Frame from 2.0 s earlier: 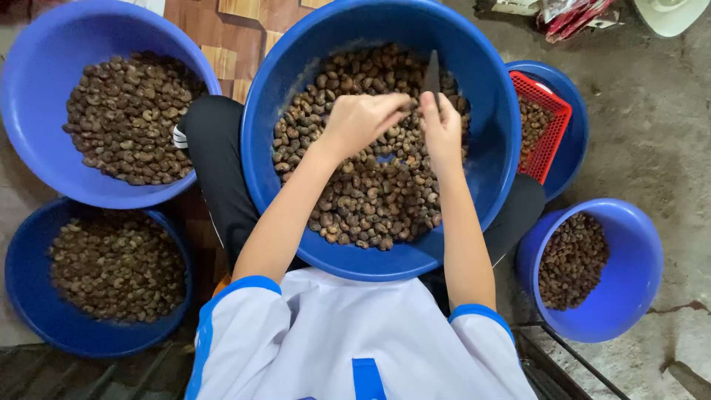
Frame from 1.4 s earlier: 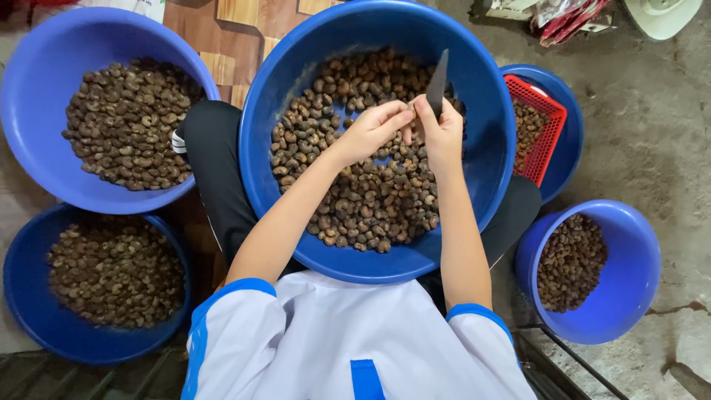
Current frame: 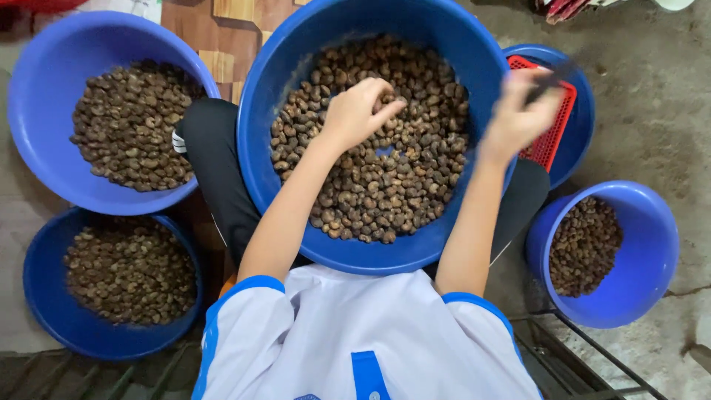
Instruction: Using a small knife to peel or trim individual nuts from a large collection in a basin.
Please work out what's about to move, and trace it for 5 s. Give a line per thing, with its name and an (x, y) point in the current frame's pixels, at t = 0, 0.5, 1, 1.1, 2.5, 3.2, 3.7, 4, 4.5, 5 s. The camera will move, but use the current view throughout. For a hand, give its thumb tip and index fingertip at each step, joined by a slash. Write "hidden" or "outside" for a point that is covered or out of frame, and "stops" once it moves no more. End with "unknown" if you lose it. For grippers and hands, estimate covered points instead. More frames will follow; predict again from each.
small dark knife: (550, 80) (551, 70) (516, 66) (502, 61) (430, 78) (440, 77) (406, 96) (432, 86) (421, 95) (432, 76)
brown cashew nut: hidden hidden hidden hidden (397, 71) (410, 96) (392, 86) (402, 102) (403, 98) (400, 107)
left hand: (401, 100)/(388, 93) (418, 186)/(410, 176) (408, 143)/(408, 137) (406, 145)/(405, 135) (392, 84)/(403, 86) (410, 106)/(414, 87) (393, 94)/(394, 76) (399, 111)/(401, 94) (403, 106)/(401, 102) (403, 114)/(396, 104)
right hand: (523, 72)/(528, 68) (529, 67)/(541, 68) (498, 67)/(505, 67) (486, 67)/(492, 68) (432, 92)/(431, 108) (424, 93)/(417, 93) (410, 101)/(413, 113) (423, 96)/(416, 109) (423, 107)/(413, 118) (430, 90)/(429, 94)

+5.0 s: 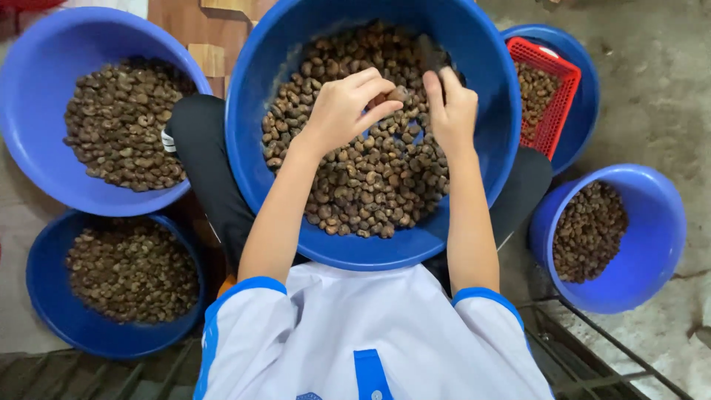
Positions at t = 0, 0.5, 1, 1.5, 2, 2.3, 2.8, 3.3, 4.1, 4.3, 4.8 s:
small dark knife: (431, 60) (626, 78) (604, 56) (571, 52) (556, 50) (540, 54) (521, 52) (443, 66) (426, 69) (426, 72) (436, 65)
brown cashew nut: hidden hidden hidden hidden hidden hidden hidden hidden (396, 61) (391, 60) (410, 86)
left hand: (399, 103)/(392, 92) (435, 195)/(449, 185) (353, 85)/(358, 73) (388, 202)/(400, 174) (429, 104)/(430, 94) (389, 91)/(389, 83) (399, 138)/(404, 132) (418, 106)/(411, 93) (391, 71)/(398, 83) (385, 68)/(395, 87) (410, 96)/(400, 91)
right hand: (428, 76)/(428, 79) (603, 71)/(600, 70) (581, 61)/(579, 58) (555, 50)/(560, 45) (541, 48)/(542, 45) (528, 51)/(528, 47) (508, 52)/(509, 51) (431, 84)/(435, 93) (431, 86)/(436, 96) (429, 86)/(438, 100) (428, 76)/(437, 99)

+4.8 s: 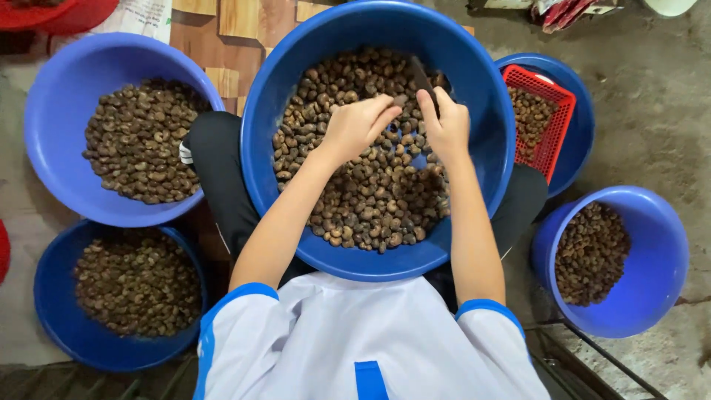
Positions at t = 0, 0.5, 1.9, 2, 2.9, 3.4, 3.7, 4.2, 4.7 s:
small dark knife: (423, 83) (424, 80) (405, 87) (397, 104) (394, 85) (499, 80) (543, 86) (421, 84) (408, 92)
brown cashew nut: (399, 101) (397, 100) (387, 92) (384, 101) hidden hidden hidden hidden hidden
brown cashew nut: hidden hidden hidden hidden hidden hidden hidden (399, 106) (385, 85)
left hand: (399, 109)/(390, 106) (397, 108)/(395, 93) (391, 102)/(384, 108) (391, 106)/(378, 114) (382, 96)/(375, 102) (370, 117)/(373, 103) (350, 126)/(351, 126) (394, 110)/(398, 118) (382, 91)/(386, 109)
right hand: (416, 93)/(426, 115) (412, 94)/(411, 103) (413, 100)/(403, 109) (402, 105)/(403, 115) (397, 99)/(394, 104) (475, 74)/(478, 76) (517, 78)/(535, 76) (405, 101)/(400, 111) (411, 106)/(419, 120)

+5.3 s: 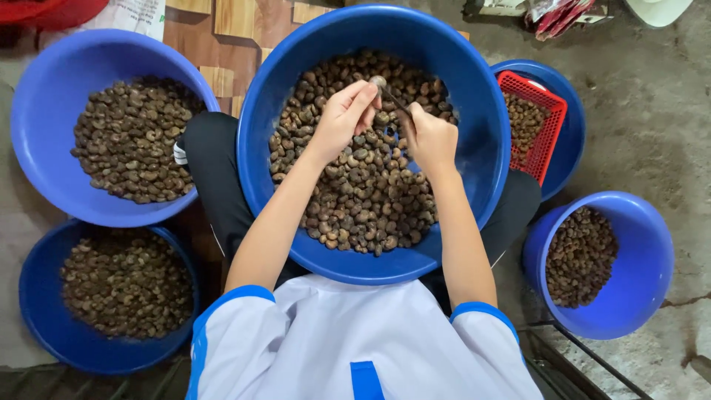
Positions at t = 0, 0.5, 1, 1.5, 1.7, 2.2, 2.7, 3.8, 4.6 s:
small dark knife: (398, 103) (421, 84) (420, 94) (399, 117) (417, 86) (422, 89) (413, 100) (422, 85) (414, 89)
brown cashew nut: (378, 83) (407, 116) (399, 110) (379, 86) (392, 105) (390, 95) (395, 104) (385, 97) (396, 108)
left hand: (370, 85)/(381, 106) (407, 132)/(400, 121) (396, 123)/(397, 109) (377, 95)/(376, 83) (394, 112)/(395, 101) (388, 106)/(389, 101) (387, 106)/(381, 124) (383, 109)/(384, 95) (391, 115)/(396, 107)
right hand: (402, 111)/(410, 116) (416, 105)/(410, 114) (412, 104)/(411, 114) (400, 114)/(411, 125) (409, 100)/(402, 114) (421, 101)/(408, 116) (408, 108)/(422, 118) (412, 103)/(413, 105) (400, 104)/(394, 111)

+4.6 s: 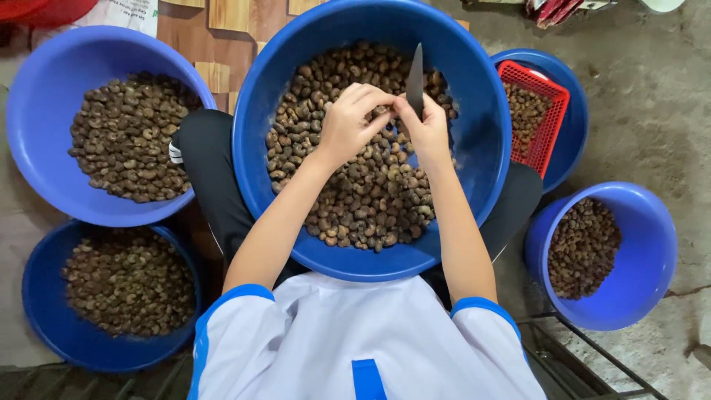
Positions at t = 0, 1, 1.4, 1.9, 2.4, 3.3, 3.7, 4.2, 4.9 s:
small dark knife: (414, 82) (397, 95) (412, 79) (424, 80) (393, 94) (596, 88) (571, 64) (558, 64) (539, 56)
brown cashew nut: (397, 102) (379, 84) (394, 100) (401, 97) (380, 96) hidden hidden hidden hidden
left hand: (391, 109)/(396, 101) (380, 91)/(383, 91) (390, 107)/(390, 101) (398, 108)/(407, 96) (383, 99)/(377, 108) (363, 109)/(341, 81) (437, 217)/(441, 183) (404, 134)/(420, 106) (426, 204)/(418, 197)
right hand: (400, 98)/(395, 104) (402, 104)/(409, 110) (409, 92)/(407, 111) (410, 100)/(401, 108) (397, 103)/(411, 112) (561, 76)/(577, 77) (545, 65)/(561, 62) (536, 68)/(545, 67) (523, 67)/(527, 65)

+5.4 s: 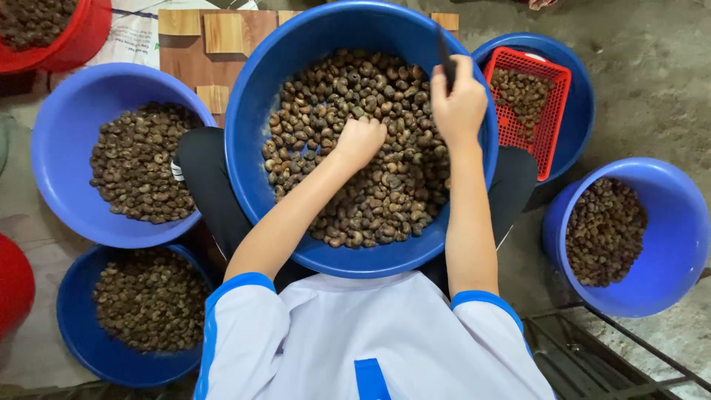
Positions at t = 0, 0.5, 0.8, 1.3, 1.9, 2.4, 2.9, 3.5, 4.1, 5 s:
small dark knife: (444, 56) (404, 74) (399, 77) (380, 82) (382, 101) (399, 75) (374, 87) (398, 75) (387, 79) (384, 84)
brown cashew nut: hidden (380, 102) (380, 98) (355, 80) (353, 74) (379, 103) (360, 87) (371, 91) hidden hidden
left hand: (372, 137)/(369, 134) (381, 110)/(374, 102) (372, 104)/(386, 113) (347, 85)/(361, 100) (344, 78)/(356, 98) (379, 115)/(377, 101) (358, 96)/(358, 83) (369, 103)/(375, 103) (334, 95)/(327, 102) (363, 103)/(361, 92)
right hand: (439, 70)/(448, 64) (390, 88)/(390, 105) (395, 89)/(390, 101) (387, 95)/(397, 109) (383, 105)/(393, 111) (385, 88)/(385, 95) (380, 103)/(390, 113) (388, 95)/(384, 98) (390, 95)/(395, 106) (385, 96)/(385, 108)

